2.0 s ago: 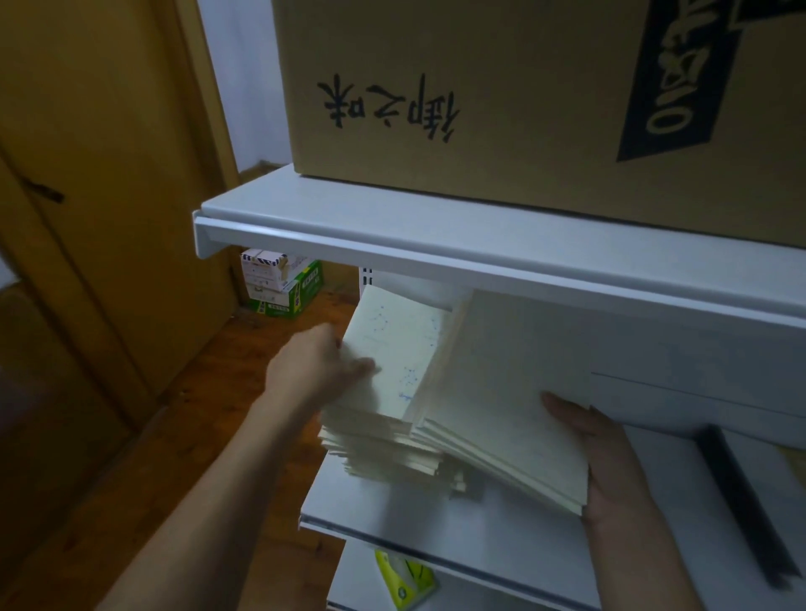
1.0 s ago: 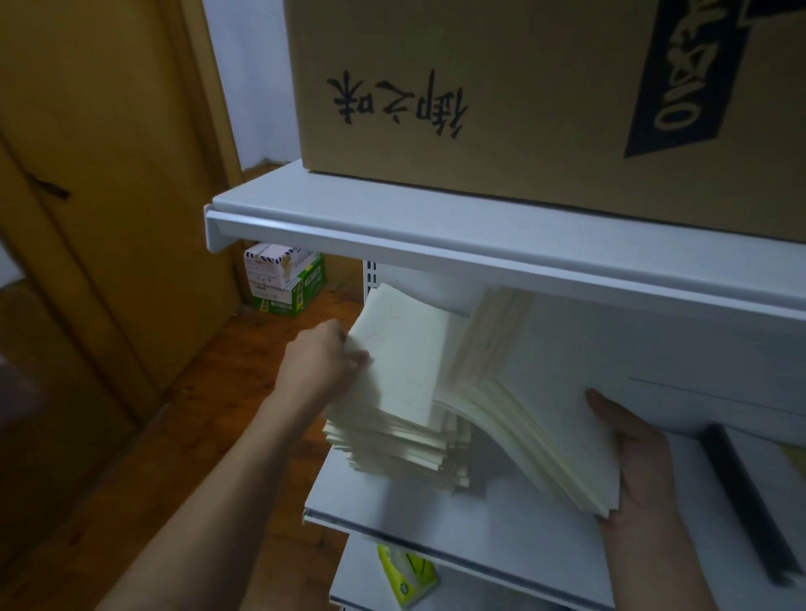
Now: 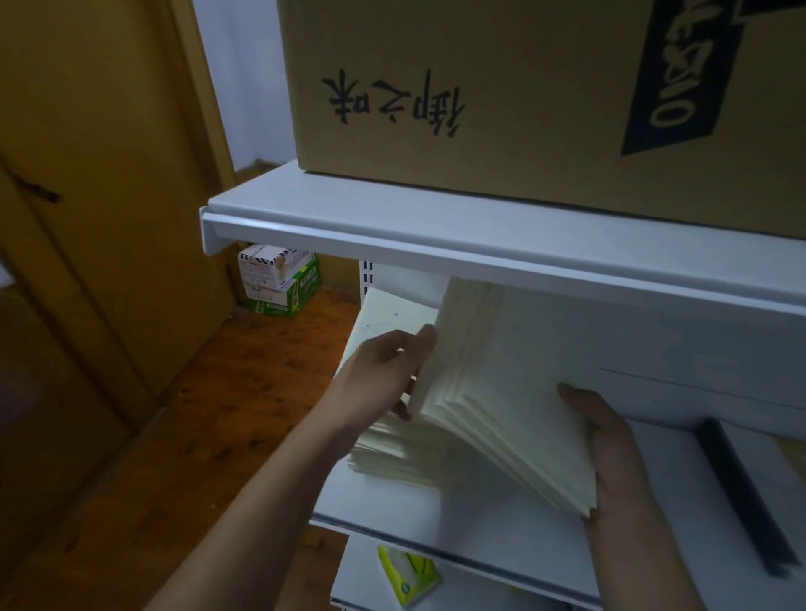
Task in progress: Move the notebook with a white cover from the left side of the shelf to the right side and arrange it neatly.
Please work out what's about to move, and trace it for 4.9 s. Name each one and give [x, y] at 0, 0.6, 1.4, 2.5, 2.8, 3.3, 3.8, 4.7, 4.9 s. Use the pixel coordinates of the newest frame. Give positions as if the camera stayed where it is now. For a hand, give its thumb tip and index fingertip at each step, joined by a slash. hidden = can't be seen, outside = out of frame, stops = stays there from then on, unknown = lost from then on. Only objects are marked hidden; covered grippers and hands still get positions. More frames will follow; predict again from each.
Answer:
bunch of white notebooks: [516, 384] [632, 463] [645, 458] [638, 450] [619, 457] [637, 459] [629, 462] stops
bunch of white notebooks: [393, 317] [393, 317] [393, 317] [393, 317] [393, 317] [393, 317] [393, 317] [431, 367] [438, 370]
left hand: [438, 321]/[442, 351] [596, 495]/[552, 439] [658, 512]/[579, 446] [616, 448]/[575, 444] [595, 446]/[556, 460] [598, 466]/[594, 457] [583, 450]/[550, 419] [397, 370]/[369, 363] [396, 364]/[376, 363]
right hand: [551, 390]/[534, 378] [641, 492]/[675, 444] [647, 528]/[664, 488] [648, 484]/[653, 466] [636, 481]/[637, 484] [656, 497]/[652, 483] [632, 459]/[658, 414] [457, 401]/[465, 400] [472, 406]/[474, 401]

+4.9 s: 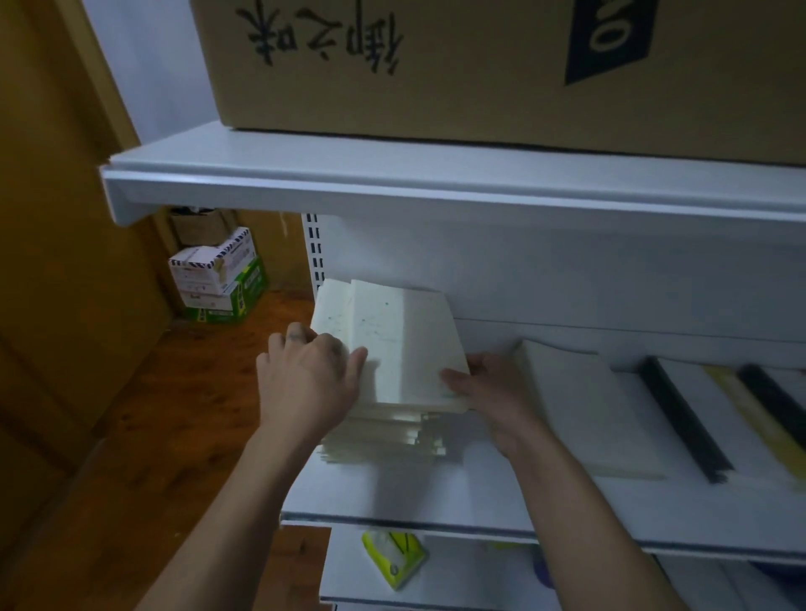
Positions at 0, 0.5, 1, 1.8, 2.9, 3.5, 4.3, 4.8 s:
bunch of white notebooks: [403, 345] [433, 342] [427, 348] [449, 341] [460, 361] [444, 354] [448, 360] [457, 356]
left hand: [360, 343]/[338, 347] [350, 347]/[322, 333] [360, 331]/[349, 326] [398, 353]/[399, 337] [358, 328]/[316, 318] [326, 331]/[314, 321] [358, 334]/[378, 361] [314, 342]/[299, 328]
right hand: [440, 376]/[442, 371] [471, 377]/[470, 358] [454, 364]/[458, 356] [465, 351]/[451, 343] [490, 346]/[472, 341] [482, 347]/[461, 338] [470, 361]/[454, 351] [472, 362]/[463, 342]

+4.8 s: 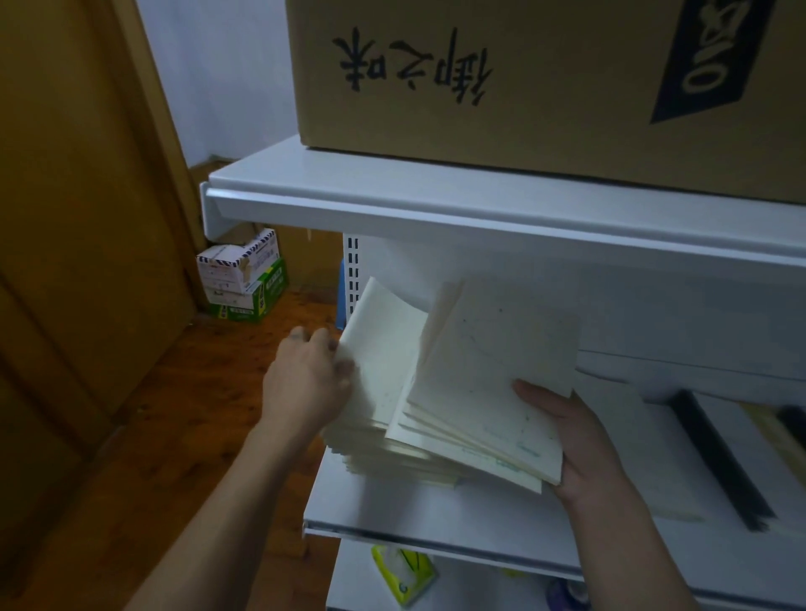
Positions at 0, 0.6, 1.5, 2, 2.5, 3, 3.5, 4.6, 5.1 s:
bunch of white notebooks: [494, 378] [494, 378] [499, 389] [504, 396] [490, 394] [487, 399] [483, 387] [480, 372] [515, 386]
left hand: [350, 353]/[335, 338] [405, 341]/[409, 349] [411, 337]/[409, 358] [364, 352]/[350, 341] [413, 357]/[418, 377] [356, 369]/[342, 365] [384, 365]/[381, 361] [392, 352]/[396, 358] [371, 379]/[348, 356]
right hand: [512, 386]/[501, 363] [525, 381]/[502, 370] [527, 389]/[500, 376] [525, 400]/[498, 388] [516, 394]/[488, 387] [503, 403]/[481, 392] [510, 398]/[486, 387] [511, 383]/[496, 372] [542, 388]/[522, 375]

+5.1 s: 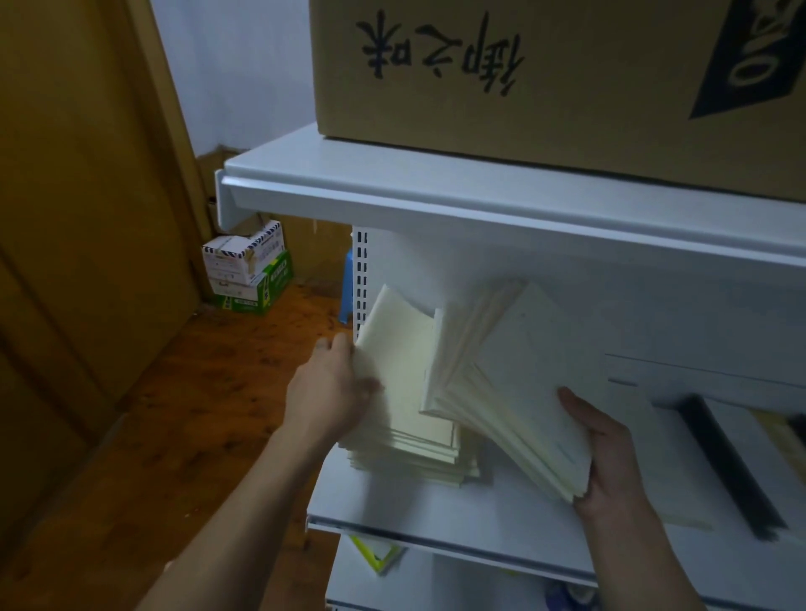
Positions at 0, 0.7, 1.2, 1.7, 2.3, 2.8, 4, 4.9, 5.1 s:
bunch of white notebooks: [526, 388] [588, 416] [677, 395] [690, 400] [656, 432] stops
bunch of white notebooks: hidden [395, 375] [395, 375] [395, 375] [395, 375] [395, 375] [503, 388] [511, 389] [505, 403]
left hand: [378, 376]/[355, 352] [520, 363]/[499, 384] [638, 442]/[597, 377] [685, 425]/[622, 376] [668, 423]/[587, 422] [626, 410]/[560, 392] [395, 386]/[355, 364] [400, 383]/[355, 357] [383, 377]/[358, 356]
right hand: [553, 391]/[534, 376] [615, 432]/[592, 409] [684, 435]/[715, 383] [680, 436]/[702, 401] [678, 442]/[656, 429] [683, 419]/[714, 389] [519, 402]/[532, 380] [529, 413]/[518, 384] [518, 432]/[505, 408]

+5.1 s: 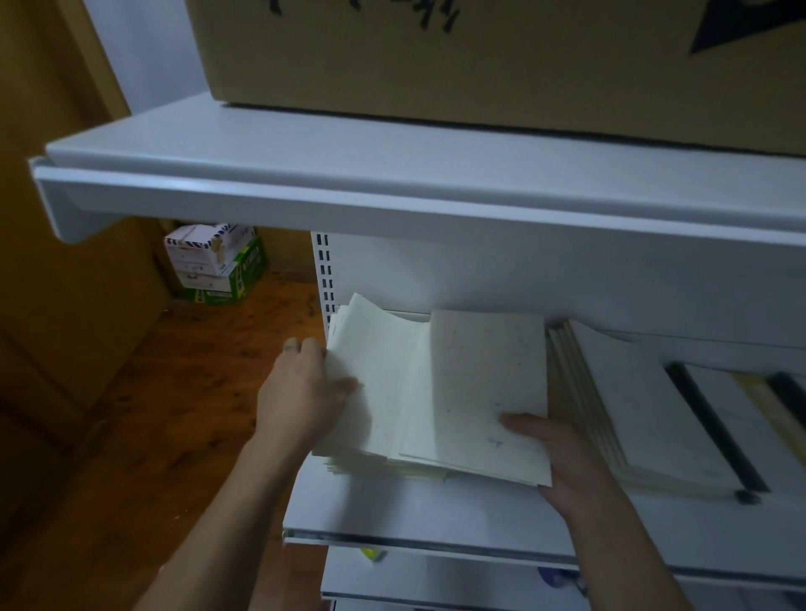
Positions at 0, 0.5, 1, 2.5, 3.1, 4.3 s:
bunch of white notebooks: [485, 393] [449, 387] [471, 390] [496, 396] [470, 397] [522, 388]
left hand: [354, 375]/[325, 354] [381, 345]/[380, 366] [342, 367]/[329, 338] [362, 393]/[329, 365] [391, 373]/[388, 371] [522, 382]/[460, 339]
right hand: [499, 427]/[485, 399] [469, 394]/[472, 369] [496, 397]/[487, 382] [524, 395]/[506, 381] [503, 401]/[480, 384] [545, 390]/[545, 357]

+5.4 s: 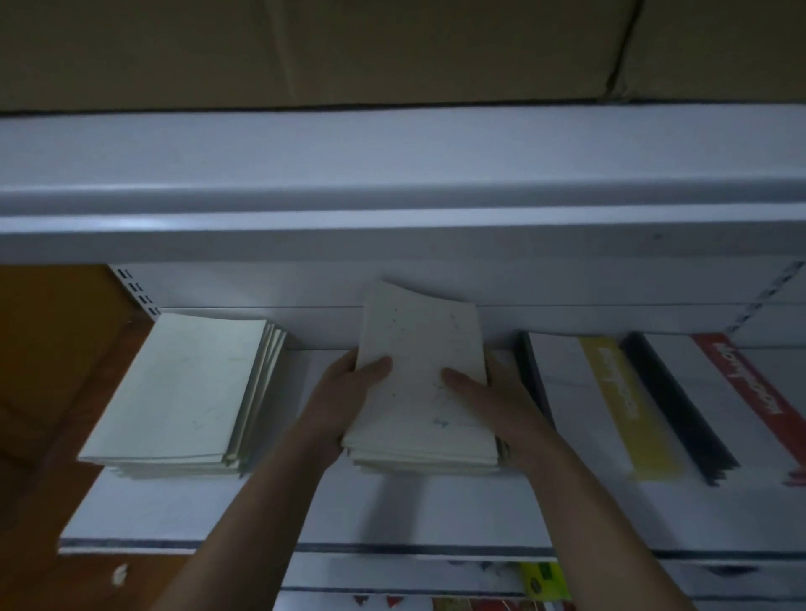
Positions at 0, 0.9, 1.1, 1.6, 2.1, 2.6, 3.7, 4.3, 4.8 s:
bunch of white notebooks: [183, 388] [183, 388] [183, 388] [212, 380] [249, 378] [278, 388] [279, 385] [288, 392] [261, 377]
left hand: [389, 365]/[396, 358] [394, 340]/[375, 337] [327, 346]/[311, 325] [158, 418]/[120, 391] [160, 408]/[143, 392] [153, 400]/[124, 370] [121, 385]/[113, 361] [160, 405]/[134, 384] [121, 379]/[121, 381]
right hand: [437, 372]/[445, 350] [444, 370]/[446, 362] [430, 346]/[487, 309] [188, 414]/[246, 384] [224, 408]/[247, 414] [260, 396]/[277, 374] [235, 392]/[264, 372] [242, 395]/[280, 379] [232, 395]/[248, 380]

